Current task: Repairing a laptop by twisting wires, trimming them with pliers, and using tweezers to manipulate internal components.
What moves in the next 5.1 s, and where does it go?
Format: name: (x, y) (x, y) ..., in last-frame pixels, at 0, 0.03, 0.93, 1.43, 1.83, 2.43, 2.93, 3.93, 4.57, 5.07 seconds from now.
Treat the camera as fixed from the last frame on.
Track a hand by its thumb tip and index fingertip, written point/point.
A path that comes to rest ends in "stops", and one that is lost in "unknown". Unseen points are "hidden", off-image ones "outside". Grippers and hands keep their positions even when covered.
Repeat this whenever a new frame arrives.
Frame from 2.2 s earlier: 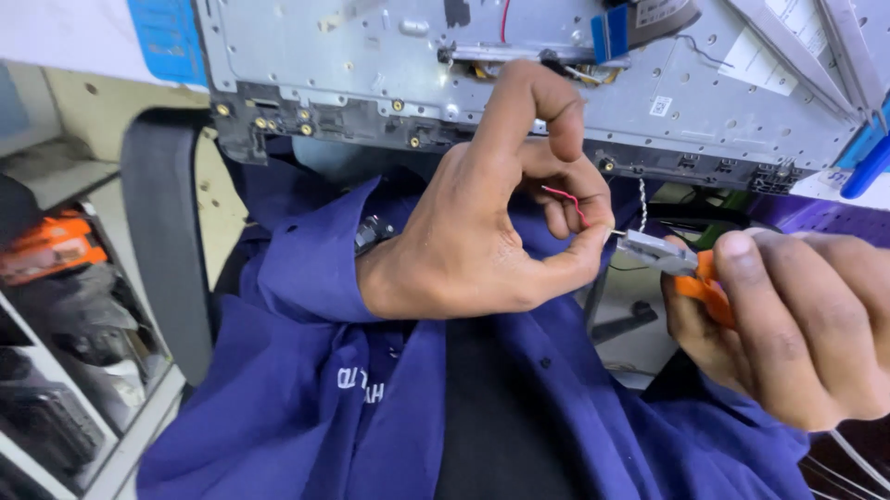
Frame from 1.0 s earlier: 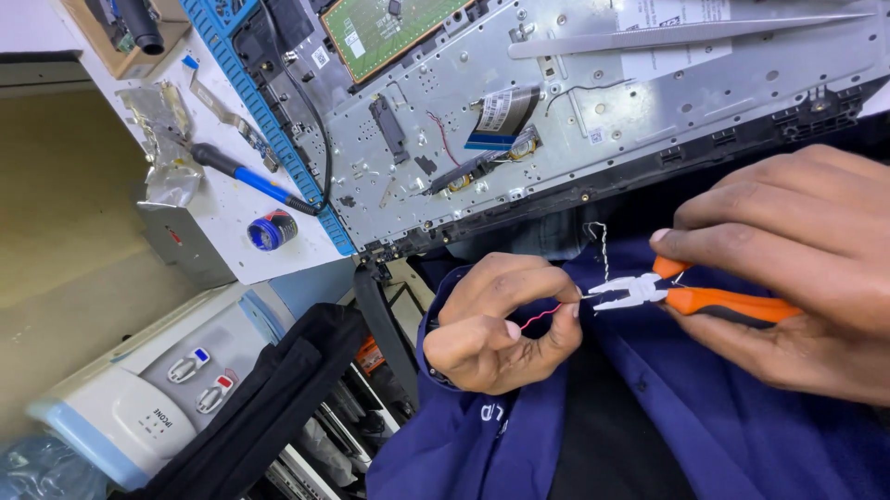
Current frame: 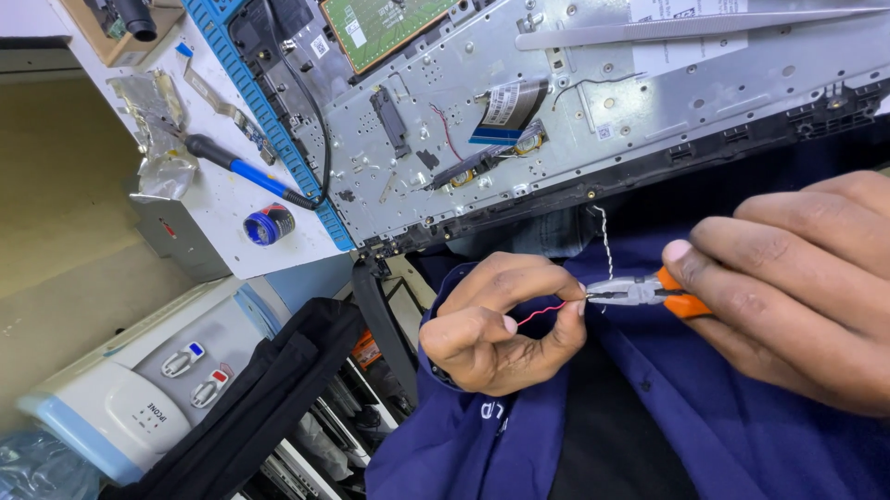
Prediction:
orange-handled pliers: (659, 290) (659, 290) (656, 291) (664, 289) (666, 288) (662, 288) (663, 284) (693, 258) (715, 285) (705, 266)
short red wire: (545, 311) (545, 311) (535, 302) (551, 306) (571, 311) hidden hidden hidden (554, 321) (547, 340)
left hand: (578, 299)/(502, 330) (578, 299)/(503, 328) (568, 298)/(492, 314) (579, 304)/(501, 327) (577, 301)/(498, 348) (575, 307)/(511, 350) (575, 296)/(510, 348) (568, 281)/(514, 301) (558, 322)/(491, 308) (557, 342)/(496, 312)
right hand: (672, 295)/(681, 256) (676, 300)/(682, 255) (667, 276)/(690, 256) (648, 291)/(683, 256) (647, 290)/(700, 278) (642, 301)/(689, 283) (640, 302)/(681, 279) (666, 264)/(681, 213) (696, 295)/(703, 224) (679, 276)/(700, 218)

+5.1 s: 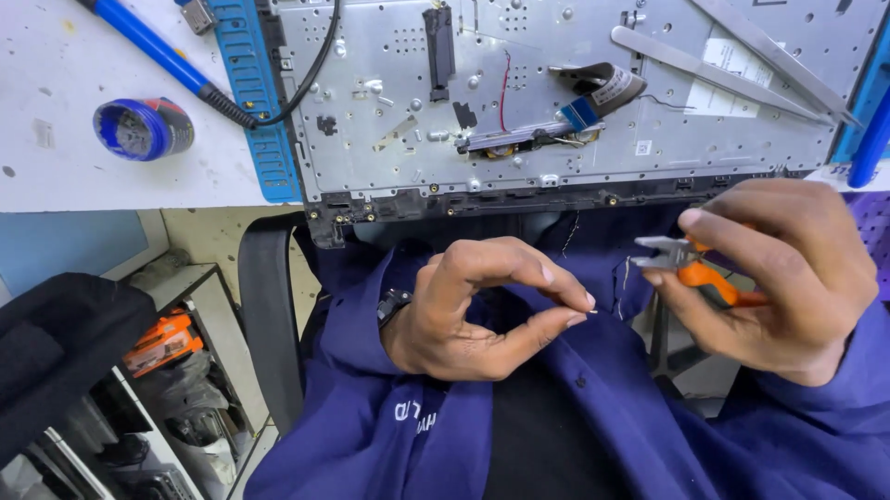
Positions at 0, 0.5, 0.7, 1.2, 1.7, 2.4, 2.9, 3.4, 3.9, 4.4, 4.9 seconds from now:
orange-handled pliers: (691, 260) outside outside outside outside outside outside hidden hidden hidden hidden
short red wire: (591, 312) (578, 295) (585, 293) (612, 264) hidden hidden hidden hidden hidden hidden hidden
steel tweezers: (769, 53) (769, 53) (769, 53) (769, 53) (755, 45) (866, 151) (801, 115) (796, 117) (776, 107) (774, 109) (770, 126)
left hand: (583, 317)/(544, 276) (570, 298)/(528, 255) (573, 295)/(530, 256) (600, 265)/(567, 251) (615, 164)/(637, 159) (616, 150)/(651, 126) (625, 147)/(641, 110) (604, 134)/(640, 106) (600, 132)/(640, 106) (624, 134)/(642, 105) (605, 143)/(614, 148)

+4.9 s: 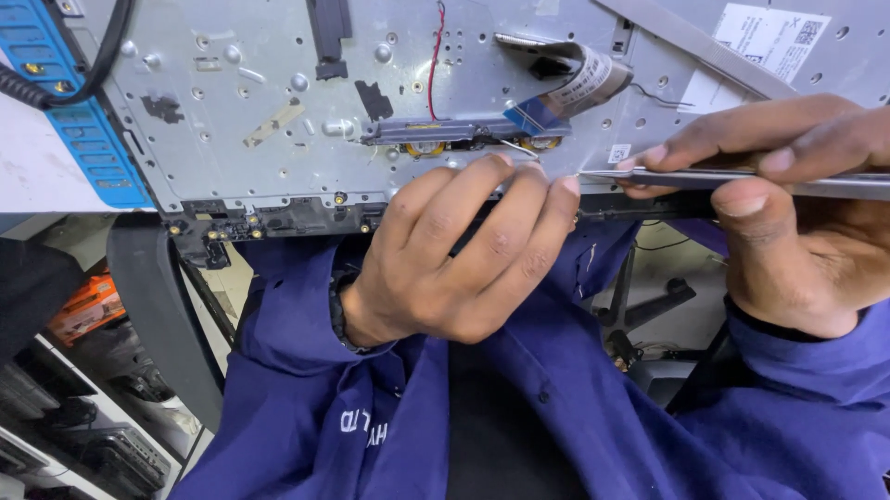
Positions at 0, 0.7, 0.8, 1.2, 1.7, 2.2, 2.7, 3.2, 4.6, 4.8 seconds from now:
steel tweezers: (772, 183) (758, 205) (757, 208) (762, 215) (796, 199) (789, 172) (784, 209) (773, 209) (808, 167) (797, 163)
left hand: (554, 178)/(566, 184) (564, 186)/(567, 177) (565, 184)/(565, 178) (564, 187)/(563, 180) (558, 195)/(562, 186) (555, 193)/(546, 190) (555, 192)/(547, 186) (555, 194)/(551, 184) (564, 196)/(556, 185) (564, 191)/(552, 186)
right hand: (717, 186)/(699, 158) (722, 210)/(763, 199) (724, 213)/(771, 207) (722, 211)/(745, 215) (797, 235)/(789, 179) (748, 171)/(779, 150) (717, 236)/(773, 184) (704, 233)/(765, 189) (730, 160)/(764, 150) (736, 157)/(784, 135)

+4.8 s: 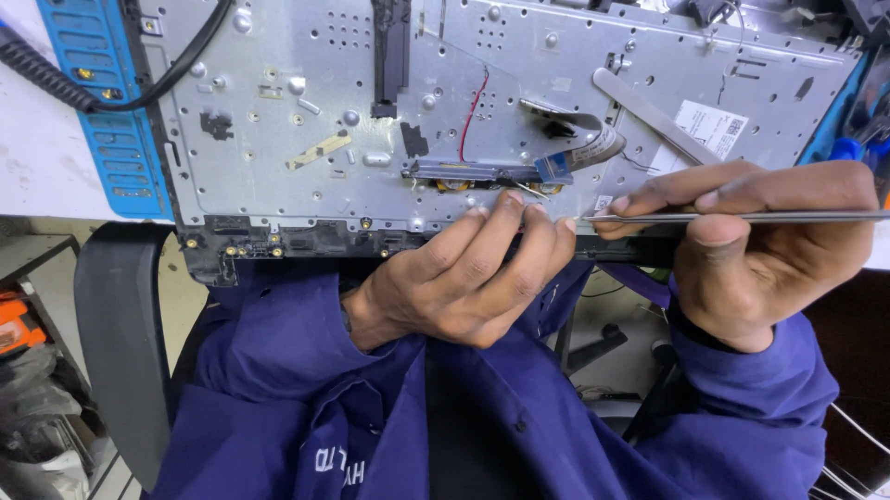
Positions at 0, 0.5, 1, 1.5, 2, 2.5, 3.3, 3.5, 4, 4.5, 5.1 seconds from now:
steel tweezers: (744, 217) (743, 216) (745, 216) (747, 213) (753, 248) (747, 260) (732, 289) (729, 301) (690, 313) (684, 315) (714, 300)
left hand: (567, 229)/(555, 224) (567, 228)/(561, 221) (568, 228)/(561, 221) (566, 225)/(562, 219) (557, 226)/(574, 217) (557, 227)/(575, 216) (561, 227)/(575, 215) (558, 227)/(575, 215) (566, 231)/(577, 224) (554, 215)/(581, 211) (558, 212)/(583, 212)
right hand: (700, 210)/(731, 198) (693, 216)/(730, 196) (697, 213)/(727, 200) (702, 206)/(732, 195) (714, 257)/(746, 239) (694, 245)/(741, 229) (669, 266)/(712, 272) (662, 280)/(706, 302) (645, 282)/(708, 327) (643, 278)/(703, 331) (664, 292)/(669, 254)

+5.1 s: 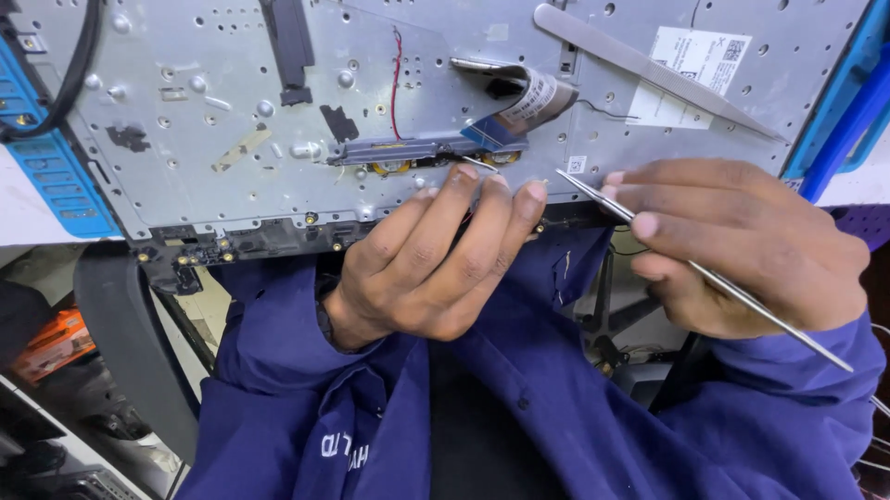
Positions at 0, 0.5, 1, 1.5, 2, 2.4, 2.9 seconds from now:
steel tweezers: (702, 271) (681, 294) (675, 290) (678, 289) (675, 286) (666, 291) (650, 286)
left hand: (519, 185)/(539, 184) (512, 184)/(540, 184) (522, 187)/(538, 182) (526, 189)/(541, 184) (524, 188)/(540, 183) (524, 189)/(541, 184) (532, 204)/(542, 193)
right hand: (648, 264)/(644, 222) (617, 261)/(616, 236) (604, 256)/(609, 239) (612, 259)/(615, 241) (610, 257)/(611, 239) (607, 261)/(604, 242) (603, 267)/(609, 242)

